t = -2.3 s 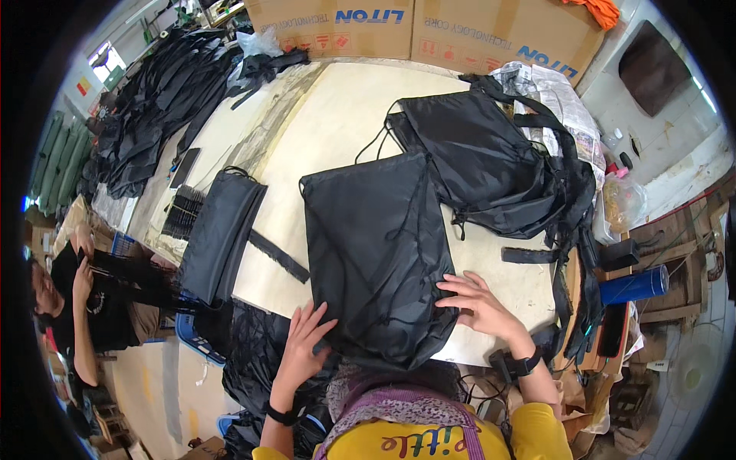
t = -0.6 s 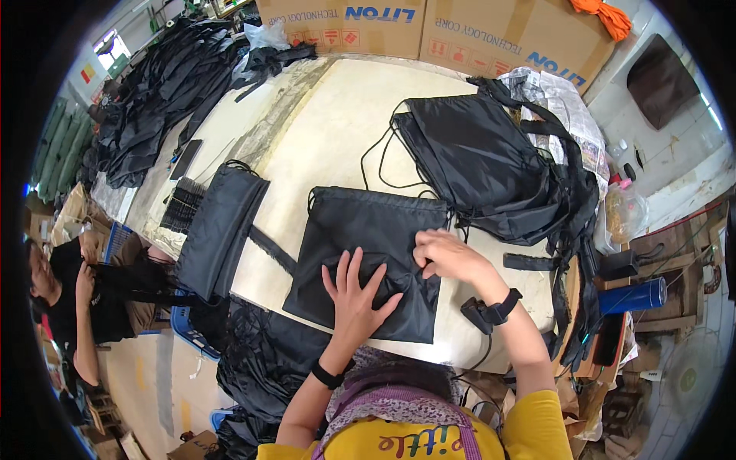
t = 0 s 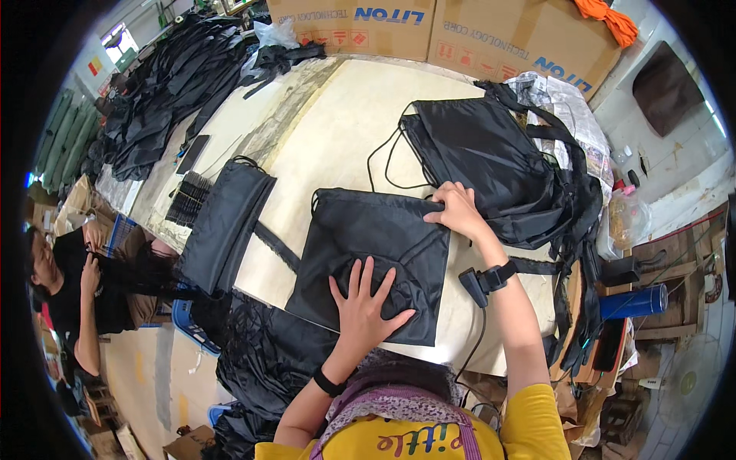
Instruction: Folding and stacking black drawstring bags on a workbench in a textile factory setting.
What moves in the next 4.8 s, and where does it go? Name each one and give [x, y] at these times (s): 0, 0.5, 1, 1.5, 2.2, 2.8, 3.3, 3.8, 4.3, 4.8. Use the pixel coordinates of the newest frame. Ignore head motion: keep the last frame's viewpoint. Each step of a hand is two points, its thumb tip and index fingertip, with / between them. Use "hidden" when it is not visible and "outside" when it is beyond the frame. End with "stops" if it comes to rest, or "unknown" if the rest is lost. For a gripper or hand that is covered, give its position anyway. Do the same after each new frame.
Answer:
black drawstring bag: [371, 264] [368, 294] [368, 298] [369, 298] [367, 305] [373, 308] [371, 308] [372, 309] [377, 312] [375, 319]
left hand: [410, 312]/[395, 270] [394, 318]/[391, 294] [292, 315]/[275, 290] [310, 304]/[314, 301] [330, 351]/[322, 331] [311, 315]/[311, 323] [309, 312]/[294, 307] [354, 311]/[355, 277] [377, 322]/[357, 283] [371, 323]/[345, 282]
right hand: [428, 222]/[436, 207] [425, 350]/[418, 349] [436, 342]/[430, 337] [439, 326]/[451, 318] [421, 349]/[424, 339] [447, 338]/[440, 336] [447, 337]/[440, 334] [446, 337]/[439, 335] [435, 322]/[437, 312] [378, 300]/[373, 294]

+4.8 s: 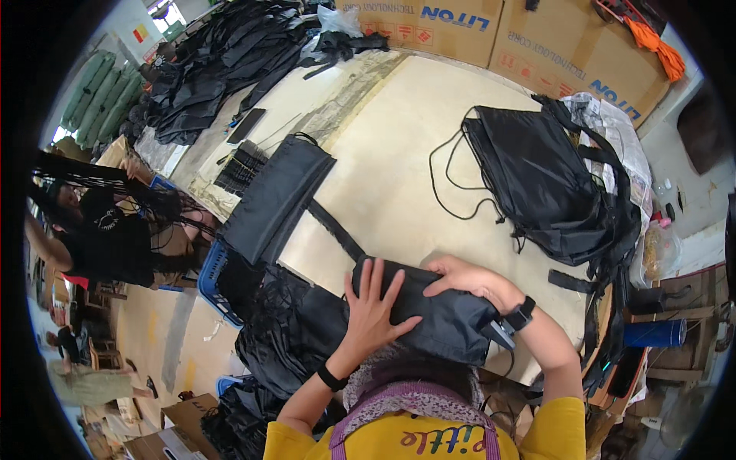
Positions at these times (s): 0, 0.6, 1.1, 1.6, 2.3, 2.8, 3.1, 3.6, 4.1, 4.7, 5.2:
black drawstring bag: [423, 310] [290, 191] [278, 190] [276, 193] stops
black drawstring bag: [538, 181] [538, 181] [538, 181] [538, 181] [538, 181] [539, 178] [551, 177] [497, 273] [451, 282] [429, 260] [438, 270]
black drawstring bag: hidden hidden hidden hidden hidden hidden hidden [549, 178] [525, 185] [544, 171] [544, 171]
left hand: [413, 315]/[396, 271] [264, 253]/[253, 220] [280, 202]/[274, 180] [285, 207]/[280, 187] [273, 207]/[269, 188] [357, 253]/[358, 232] [439, 304]/[446, 285] [434, 275]/[438, 265] [395, 253]/[402, 234] [358, 264]/[351, 240] [404, 281]/[410, 264]
right hand: [425, 293]/[419, 287] [321, 184]/[320, 175] [287, 193]/[299, 186] [303, 160]/[310, 150] [380, 204]/[369, 190] [575, 247]/[572, 237] [584, 182]/[582, 178] [463, 390]/[456, 383] [538, 265]/[541, 234] [516, 266]/[528, 261] [496, 279]/[501, 274]

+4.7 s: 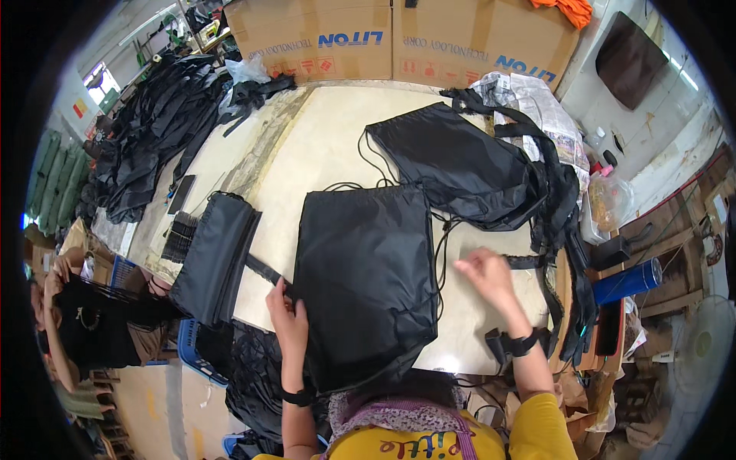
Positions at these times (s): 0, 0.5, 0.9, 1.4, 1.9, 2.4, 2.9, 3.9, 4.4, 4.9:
black drawstring bag: [366, 282] [380, 289] [388, 290] [387, 293] [372, 290] [375, 287] [384, 295] stops
left hand: [303, 302]/[290, 281] [339, 309]/[339, 292] [382, 336]/[377, 299] [297, 302]/[297, 287] [387, 357]/[423, 336] [361, 306]/[352, 278] [344, 289]/[349, 275] [362, 269]/[368, 245] [305, 229]/[306, 217] [350, 287]/[372, 260]
right hand: [453, 264]/[467, 255] [438, 282]/[443, 276] [485, 261]/[489, 253] [458, 297]/[467, 291] [445, 322]/[452, 313] [447, 300]/[437, 289] [425, 328]/[412, 305] stops

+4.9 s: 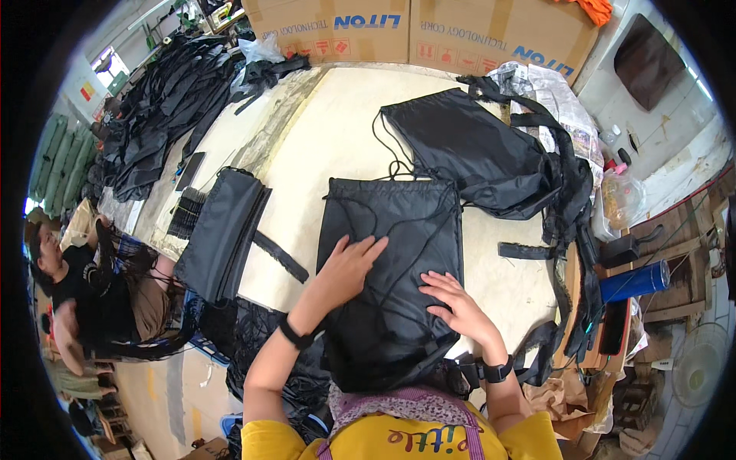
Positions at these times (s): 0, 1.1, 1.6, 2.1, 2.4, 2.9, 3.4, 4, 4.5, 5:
black drawstring bag: [390, 279] [376, 259] [379, 256] [379, 256] [375, 264] [378, 263] [365, 287] [369, 294] [360, 292] [305, 265]
left hand: [357, 267]/[382, 241] [345, 293]/[329, 269] [347, 272]/[337, 273] [369, 265]/[362, 255] [404, 304]/[385, 266] [404, 315]/[388, 277] [383, 314]/[375, 285] [346, 302]/[336, 312] [351, 306]/[326, 291] [311, 315]/[291, 284]
right hand: [431, 310]/[422, 292] [438, 307]/[446, 278] [423, 267]/[435, 283] [415, 273]/[426, 284] [439, 253]/[451, 249] [442, 243]/[444, 239] [427, 352]/[415, 354] [408, 380]/[392, 353] [409, 342]/[398, 301] [335, 220]/[326, 219]

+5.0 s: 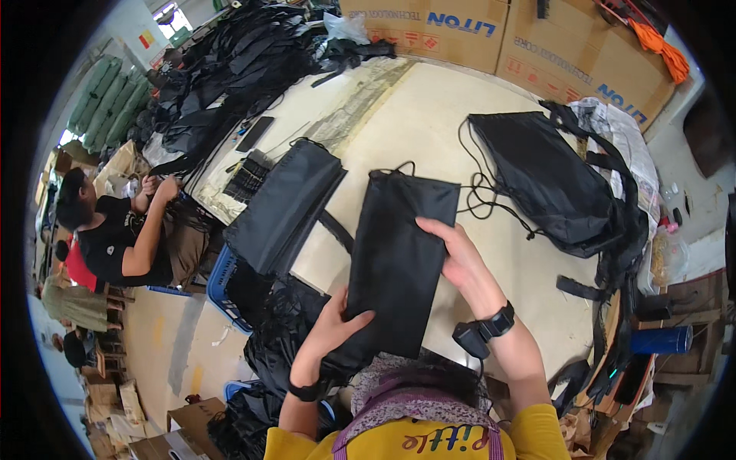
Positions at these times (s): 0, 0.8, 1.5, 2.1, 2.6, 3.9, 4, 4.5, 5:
black drawstring bag: [400, 264] [284, 198] stops
black drawstring bag: [546, 181] [546, 181] [546, 181] [509, 240] [472, 276] [449, 278] stops
left hand: [369, 309]/[354, 273] [285, 205]/[282, 183] [285, 206]/[284, 187] [429, 283]/[460, 277] [419, 248]/[420, 228] [430, 346]/[455, 312] [430, 345]/[456, 312] [425, 346]/[451, 313] [426, 346]/[448, 315]
right hand: [419, 220]/[408, 216] [326, 168]/[343, 170] [507, 212]/[504, 201] [498, 330]/[506, 326] [444, 369]/[450, 361] [522, 333]/[525, 328] [514, 331]/[517, 318] [513, 325]/[510, 309] [478, 317]/[474, 292]

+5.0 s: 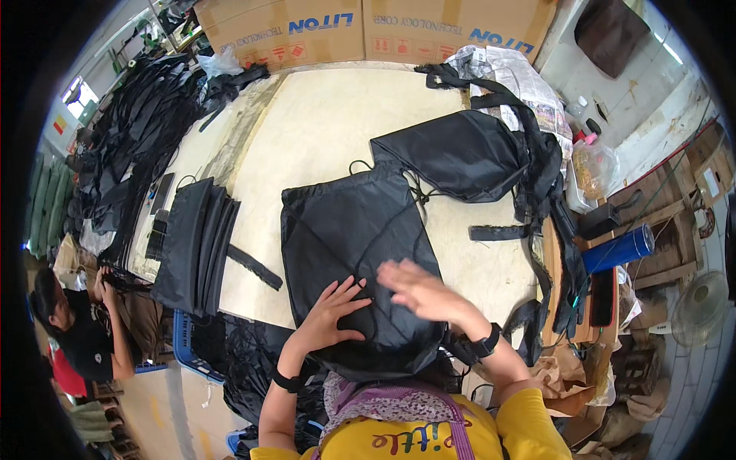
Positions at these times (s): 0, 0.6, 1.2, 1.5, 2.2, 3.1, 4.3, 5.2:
black drawstring bag: [362, 270] [359, 275] [355, 272] [355, 269] [347, 248] [338, 256] [336, 289] [320, 288]
left hand: [361, 339]/[369, 303] [301, 355]/[318, 328] [303, 342]/[306, 334] [303, 340]/[307, 328] [300, 282]/[296, 287] [372, 292]/[345, 260] [352, 309]/[344, 274] [320, 299]/[284, 268]
right hand: [399, 296]/[385, 273] [447, 319]/[430, 309] [395, 269]/[394, 265] [410, 266]/[398, 257] [394, 258]/[418, 276] [396, 201]/[402, 190] [412, 320]/[398, 325] [329, 277]/[320, 271]

